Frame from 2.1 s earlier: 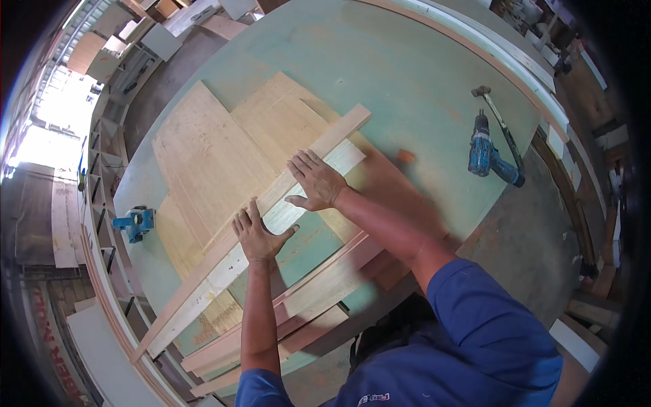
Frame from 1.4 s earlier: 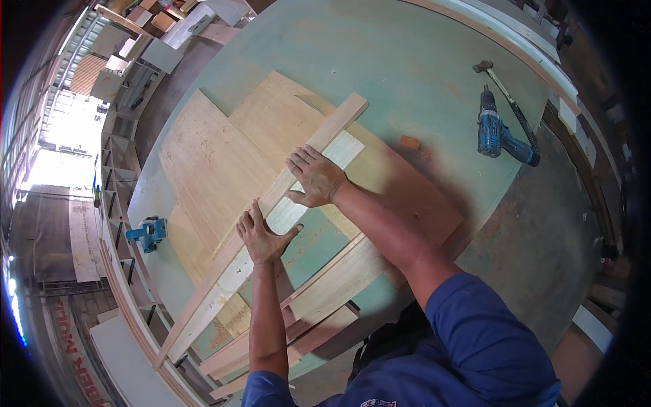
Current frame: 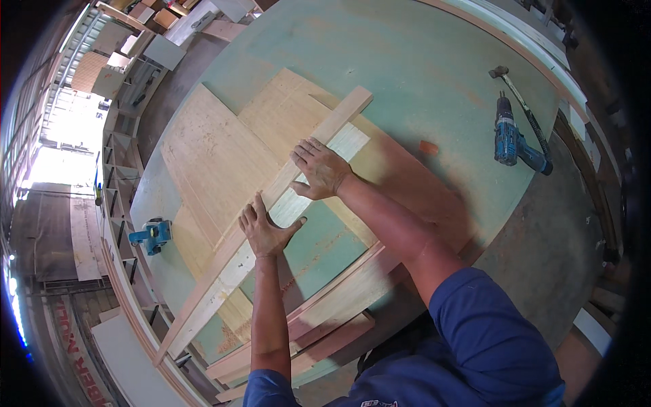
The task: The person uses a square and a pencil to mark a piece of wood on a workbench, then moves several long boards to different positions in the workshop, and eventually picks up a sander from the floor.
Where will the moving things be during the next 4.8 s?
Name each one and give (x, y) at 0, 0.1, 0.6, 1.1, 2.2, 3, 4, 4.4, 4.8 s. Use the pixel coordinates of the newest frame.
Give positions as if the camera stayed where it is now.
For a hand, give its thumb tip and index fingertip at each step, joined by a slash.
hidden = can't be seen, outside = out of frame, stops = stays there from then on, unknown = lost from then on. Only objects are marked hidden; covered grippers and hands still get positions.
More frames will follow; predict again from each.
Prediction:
long light-brown wooden board: (267, 197) (268, 197) (267, 197) (265, 194) (259, 192) (258, 193) (253, 187) (252, 185) (251, 183)
plywood saw sled with a white fence: (247, 174) (248, 174) (248, 174) (246, 172) (244, 170) (242, 172) (239, 167) stops
left hand: (302, 221)/(256, 194) (302, 220)/(256, 193) (302, 218)/(256, 192) (300, 216)/(254, 189) (296, 212)/(252, 186) (296, 211)/(252, 184) (292, 204)/(247, 180) stops

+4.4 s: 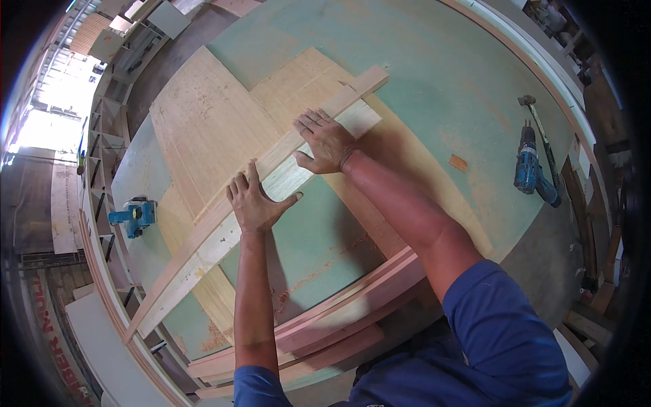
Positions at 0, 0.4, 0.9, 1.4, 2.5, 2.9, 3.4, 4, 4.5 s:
long light-brown wooden board: (257, 171) (256, 168) (256, 167) (255, 166) (247, 171) (246, 170) (253, 197) (266, 212) (254, 218)
plywood saw sled with a white fence: (244, 148) (244, 145) (243, 146) (243, 145) (248, 142) (248, 141) (255, 154) (249, 165) (243, 168)
left hand: (298, 196)/(250, 161) (297, 194)/(251, 160) (296, 193)/(250, 159) (296, 192)/(249, 158) (295, 191)/(250, 154) (292, 189)/(247, 153) (307, 211)/(259, 174) (300, 222)/(265, 194) (267, 227)/(244, 223)
right hand: (299, 153)/(299, 120) (297, 151)/(298, 119) (296, 150)/(297, 118) (296, 149)/(297, 117) (278, 123)/(282, 100) (277, 122)/(282, 102) (292, 140)/(296, 117) (302, 168)/(304, 138) (304, 193)/(303, 170)

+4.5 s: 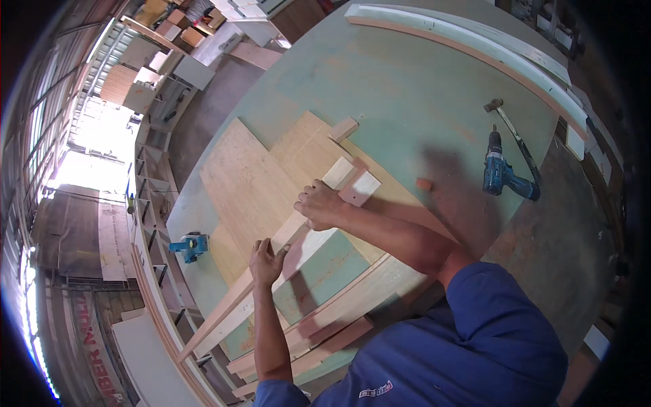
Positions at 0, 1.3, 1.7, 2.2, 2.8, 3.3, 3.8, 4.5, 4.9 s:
long light-brown wooden board: (278, 241) (344, 354) (315, 355) (293, 356) (299, 372) (307, 360) outside outside outside
left hand: (288, 248)/(273, 246) (328, 323)/(323, 321) (332, 365)/(335, 356) (330, 360)/(324, 345) (286, 369)/(293, 358) (282, 350)/(300, 332) outside outside outside
right hand: (309, 222)/(307, 207) (471, 302)/(464, 292) (471, 274)/(466, 272) (474, 275)/(469, 271) (492, 290)/(488, 276) (528, 259)/(522, 242) (456, 293)/(453, 279) outside outside

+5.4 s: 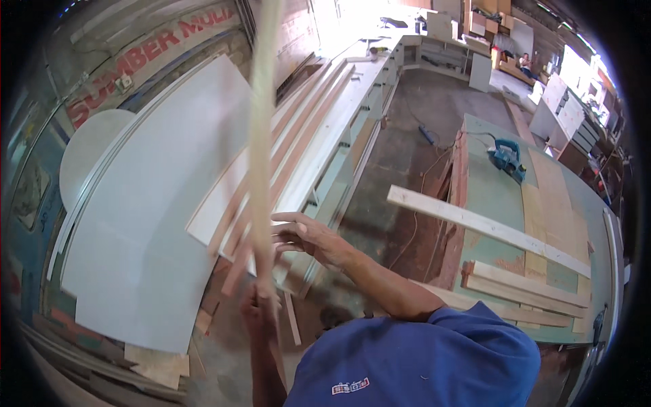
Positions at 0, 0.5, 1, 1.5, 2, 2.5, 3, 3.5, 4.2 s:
long light-brown wooden board: (261, 209) (315, 181) (338, 159) (343, 153) (329, 189) (331, 181) (332, 181) (337, 167) (337, 164)
left hand: (259, 290)/(268, 291) (293, 247)/(289, 250) (288, 252)/(281, 262) (296, 235)/(292, 232) (285, 221)/(275, 226) (262, 298)/(265, 298) (257, 288)/(263, 295) (258, 303)/(264, 306) (254, 295)/(256, 298)
right hand: (298, 223)/(274, 222) (295, 191)/(299, 194) (332, 142)/(340, 146) (338, 135)/(345, 136) (331, 142)/(336, 146) (333, 143)/(336, 145) (334, 142)/(339, 144) (330, 142)/(337, 146) (331, 148)/(342, 152)

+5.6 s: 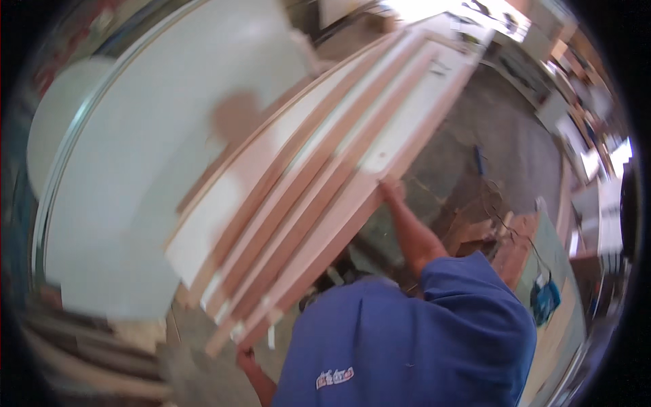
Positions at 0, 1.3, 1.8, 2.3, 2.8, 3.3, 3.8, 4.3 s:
long light-brown wooden board: (372, 201) (372, 204) (366, 202) (365, 165) stops
left hand: (240, 346)/(239, 342) (238, 339)/(241, 349) (236, 337)/(240, 347) (256, 248)/(246, 253) (420, 124)/(409, 112) (454, 89)/(446, 78) stops
right hand: (378, 180)/(387, 182) (375, 177)/(384, 186) (371, 183)/(384, 189) (422, 214)/(423, 223) (466, 199)/(465, 206) (482, 196)/(482, 200) (489, 154)/(490, 158) (500, 119)/(500, 123)

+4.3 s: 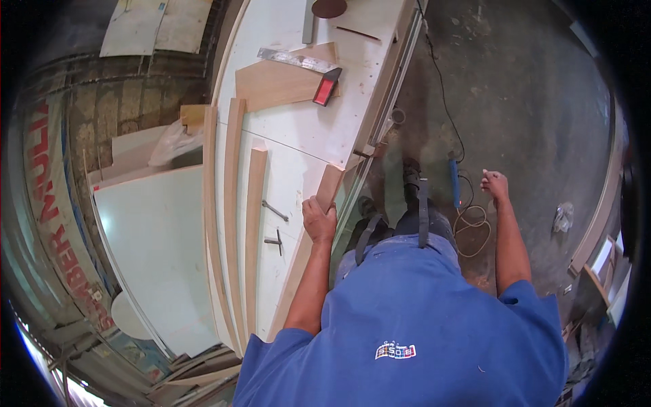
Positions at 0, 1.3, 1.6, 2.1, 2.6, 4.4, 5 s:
long light-brown wooden board: (285, 300) (285, 300) (278, 318) (279, 310) (260, 345) hidden outside
left hand: (332, 207)/(314, 197) (340, 314)/(337, 317) (345, 337)/(349, 336) (321, 362)/(327, 357) (271, 375)/(273, 368) outside/(317, 406) outside
right hand: (483, 170)/(483, 175) (290, 299)/(290, 289) (286, 331)/(279, 322) (285, 324)/(275, 319) (251, 360)/(263, 358) unknown

